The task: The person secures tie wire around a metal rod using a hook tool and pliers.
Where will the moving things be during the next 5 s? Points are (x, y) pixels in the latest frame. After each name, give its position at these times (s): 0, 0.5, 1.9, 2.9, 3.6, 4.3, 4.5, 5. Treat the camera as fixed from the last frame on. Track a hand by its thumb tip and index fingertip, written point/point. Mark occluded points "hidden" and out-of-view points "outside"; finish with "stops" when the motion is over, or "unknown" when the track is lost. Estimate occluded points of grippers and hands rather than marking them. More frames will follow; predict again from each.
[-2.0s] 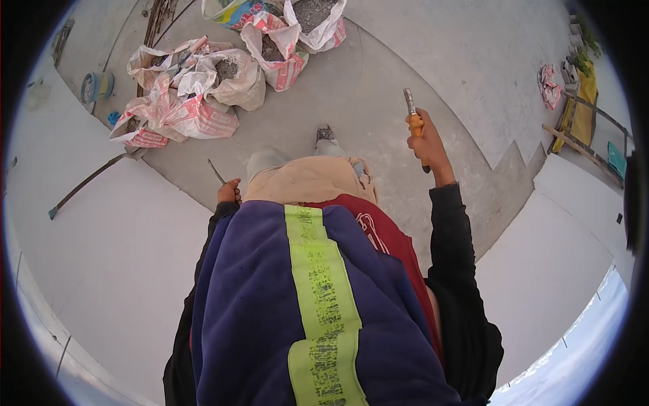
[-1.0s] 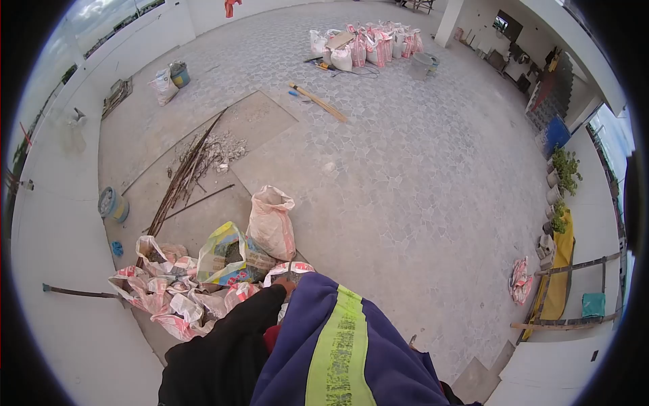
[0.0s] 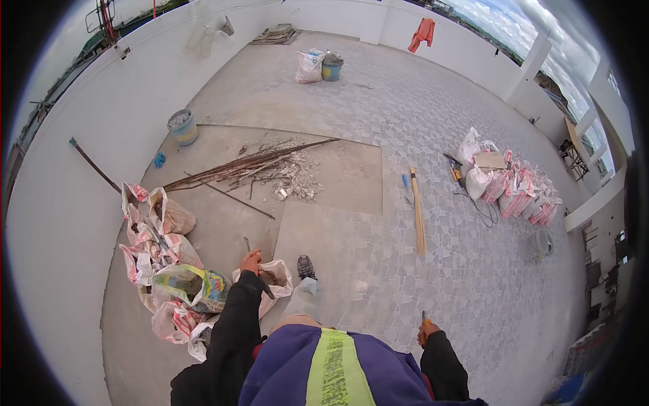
orange-handled pliers: (425, 325) (387, 213) (290, 20) (294, 20) (288, 27) (286, 24) (292, 32) (313, 6)
rebar hook tool with black handle: (255, 268) (259, 62) (266, 5) (266, 10) (269, 9) (266, 13) (269, 12) (269, 7)
left hand: (258, 252)/(260, 248) (260, 46)/(260, 47) outside (274, 2)/(275, 6) (270, 3)/(274, 8) (267, 6)/(269, 10) (267, 7)/(271, 11) outside/(276, 4)
right hand: (419, 329)/(419, 332) (383, 222)/(380, 219) (286, 31)/(291, 20) (301, 28)/(300, 22) (294, 35)/(290, 34) (297, 36)/(293, 32) (310, 39)/(301, 38) (328, 10)/(320, 4)

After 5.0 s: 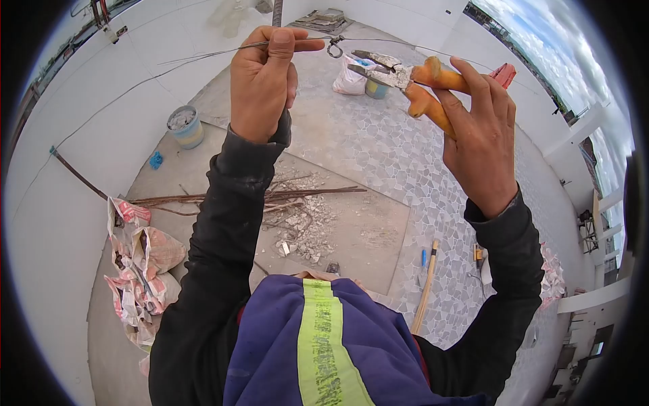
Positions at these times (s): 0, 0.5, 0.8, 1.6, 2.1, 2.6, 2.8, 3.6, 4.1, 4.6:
orange-handled pliers: (418, 83) (409, 55) (404, 43) (403, 57) (338, 109) (373, 100) (378, 91) (381, 95) (325, 123) (322, 121)
rebar hook tool with black handle: (277, 56) (270, 33) (269, 27) (272, 30) (271, 69) (273, 59) (273, 62) (276, 64) (273, 82) (274, 81)
thin metal tie wire: (336, 41) (336, 24) (337, 19) (334, 21) (319, 56) (324, 51) (325, 52) (330, 47) (316, 69) (325, 62)
left hand: (281, 29)/(303, 43) (291, 10)/(304, 22) (294, 1)/(303, 15) (286, 1)/(302, 18) (277, 43)/(288, 57) (281, 40)/(293, 54) (281, 42)/(292, 56) (284, 38)/(296, 51) (278, 59)/(288, 73) (280, 56)/(290, 66)
right hand: (453, 118)/(442, 90) (464, 87)/(453, 59) (469, 78)/(457, 42) (447, 93)/(449, 82) (339, 152)/(335, 146) (396, 137)/(388, 112) (407, 128)/(400, 105) (402, 124)/(401, 93) (331, 167)/(313, 143) (335, 174)/(301, 146)

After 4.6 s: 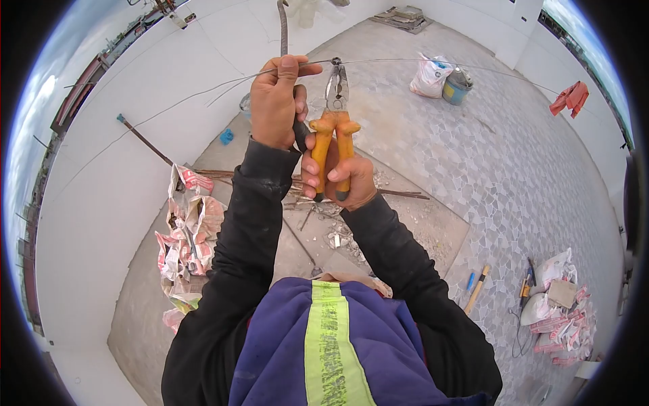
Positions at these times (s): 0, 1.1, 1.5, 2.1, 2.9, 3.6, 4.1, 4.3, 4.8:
orange-handled pliers: (335, 122) (353, 145) (351, 136) (352, 136) (364, 158) (363, 146) (360, 135) (372, 144) (398, 189)
rebar hook tool with black handle: (287, 81) (352, 40) (292, 127) (306, 144) (293, 10) (294, 181) (305, 193) (313, 178) (354, 153)
thin metal tie wire: (336, 61) (341, 91) (333, 85) (367, 91) (351, 91) (330, 89) (346, 37) stops
left hand: (289, 57)/(305, 65) (328, 61)/(342, 68) (302, 99)/(311, 110) (322, 115)/(325, 137) (324, 25)/(329, 22) (297, 186)/(298, 169) (302, 196)/(305, 168) (308, 185)/(313, 156) (357, 163)/(350, 138)
right hand: (342, 177)/(312, 145) (360, 192)/(334, 166) (355, 180)/(334, 154) (364, 168)/(343, 149) (378, 200)/(349, 178) (368, 185)/(346, 161) (371, 171)/(349, 151) (382, 181)/(363, 164) (394, 217)/(387, 191)

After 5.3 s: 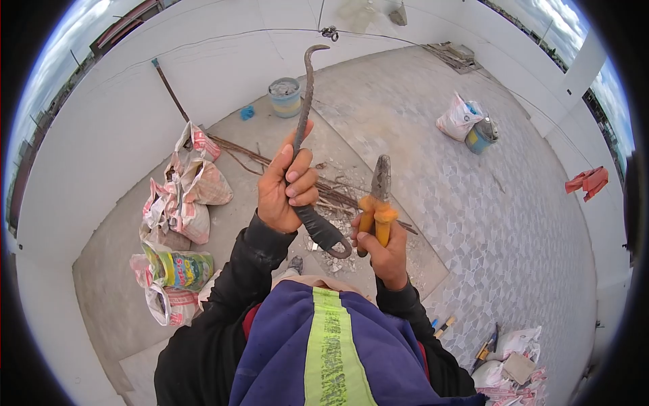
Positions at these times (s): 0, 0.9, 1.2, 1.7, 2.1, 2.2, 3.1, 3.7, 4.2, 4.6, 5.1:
orange-handled pliers: (378, 206) (389, 215) (374, 225) (353, 255) (363, 248) (362, 245) (295, 109) (300, 113) (265, 90) (262, 114) (277, 137)
rebar hook tool with black handle: (296, 154) (311, 157) (300, 149) (289, 141) (295, 148) (299, 155) (295, 158) (316, 153) (336, 148) (355, 133) (323, 141)
thin metal tie wire: (330, 32) (327, 46) (325, 37) (316, 40) (313, 43) (308, 55) (312, 61) (325, 77) (293, 78) (374, 73) (328, 71)
left hand: (284, 147)/(308, 123) (301, 146)/(328, 128) (290, 139)/(321, 129) (283, 131)/(313, 124) (282, 139)/(319, 138) (291, 147)/(321, 163) (317, 125)/(322, 146) (317, 137)/(337, 149) (322, 140)/(314, 161) (334, 130)/(330, 147) (316, 132)/(306, 156)
right hand: (364, 234)/(362, 214) (370, 240)/(374, 219) (346, 243)/(355, 225) (320, 267)/(340, 249) (334, 263)/(347, 245) (335, 260)/(346, 243) (265, 127)/(281, 120) (273, 122)/(287, 117) (238, 101)/(264, 76) (233, 133)/(261, 110) (243, 148)/(282, 163)

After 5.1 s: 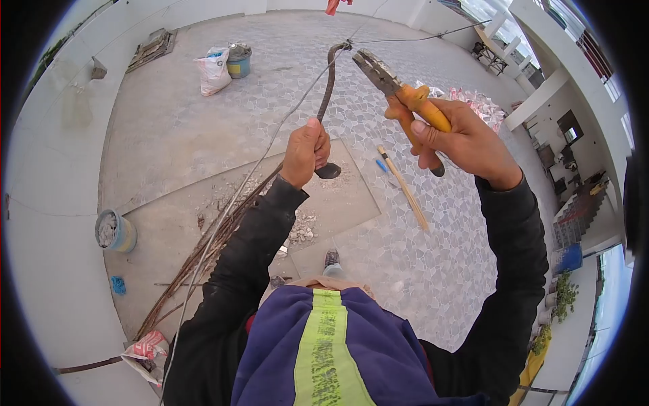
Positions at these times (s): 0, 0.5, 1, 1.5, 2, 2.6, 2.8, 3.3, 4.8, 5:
orange-handled pliers: (405, 99) (407, 71) (402, 77) (333, 101) (335, 146) (402, 36) (393, 31) (399, 50) (436, 46) (410, 29)
rebar hook tool with black handle: (319, 118) (322, 118) (318, 118) (315, 112) (313, 108) (321, 117) (322, 117) hidden (335, 111) (337, 114)
thin metal tie wire: (347, 45) (352, 48) (352, 52) (348, 46) (333, 37) (345, 49) (348, 51) (350, 59) (366, 45) (363, 47)
left hand: (311, 118)/(313, 147) (315, 120)/(314, 148) (311, 122)/(309, 149) (316, 119)/(320, 137) (294, 120)/(306, 132) (310, 122)/(313, 149) (312, 123)/(313, 150) unknown
right hand: (410, 124)/(400, 118) (424, 85)/(426, 84) (416, 87)/(425, 101) (330, 117)/(310, 114) (345, 169)/(314, 151) (436, 36)/(393, 10) (425, 23)/(385, 12) (427, 52)/(413, 26) (467, 81)/(445, 58) (458, 53)/(434, 38)

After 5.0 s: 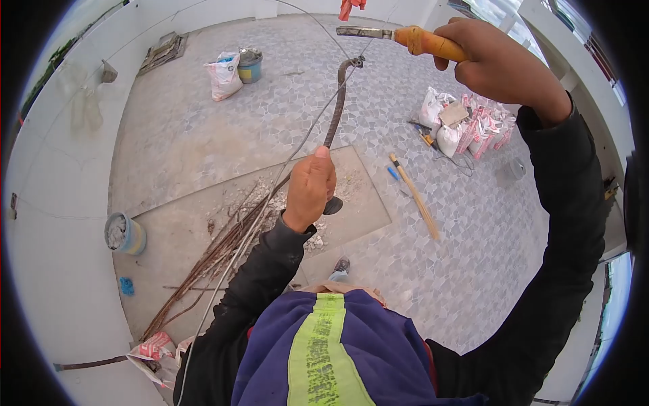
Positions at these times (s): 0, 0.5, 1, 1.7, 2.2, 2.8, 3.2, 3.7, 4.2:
orange-handled pliers: (411, 39) (411, 23) (425, 54) (449, 91) (432, 69) (408, 60) (401, 57) (403, 52) (427, 74)
rebar hook tool with black handle: (330, 139) (321, 140) (296, 107) (335, 72) (346, 70) (338, 72) (332, 74) (332, 74) (329, 68)
thin metal tie wire: (358, 62) (343, 64) (374, 64) (352, 67) (372, 72) (352, 65) (342, 65) (341, 60) (341, 52)
left hand: (321, 150)/(321, 181) (317, 152)/(321, 184) (316, 90)/(334, 95) (368, 44)/(379, 50) (377, 43)/(384, 53) (365, 40)/(372, 52) (357, 40)/(364, 49) (355, 40)/(363, 50) (356, 32)/(361, 43)
right hand: (466, 67)/(438, 49) (456, 41)/(454, 47) (467, 95)/(463, 98) (482, 123)/(471, 99) (479, 79)/(488, 68) (458, 76)/(467, 68) (453, 64)/(447, 49) (451, 59)/(464, 55) (453, 98)/(438, 87)

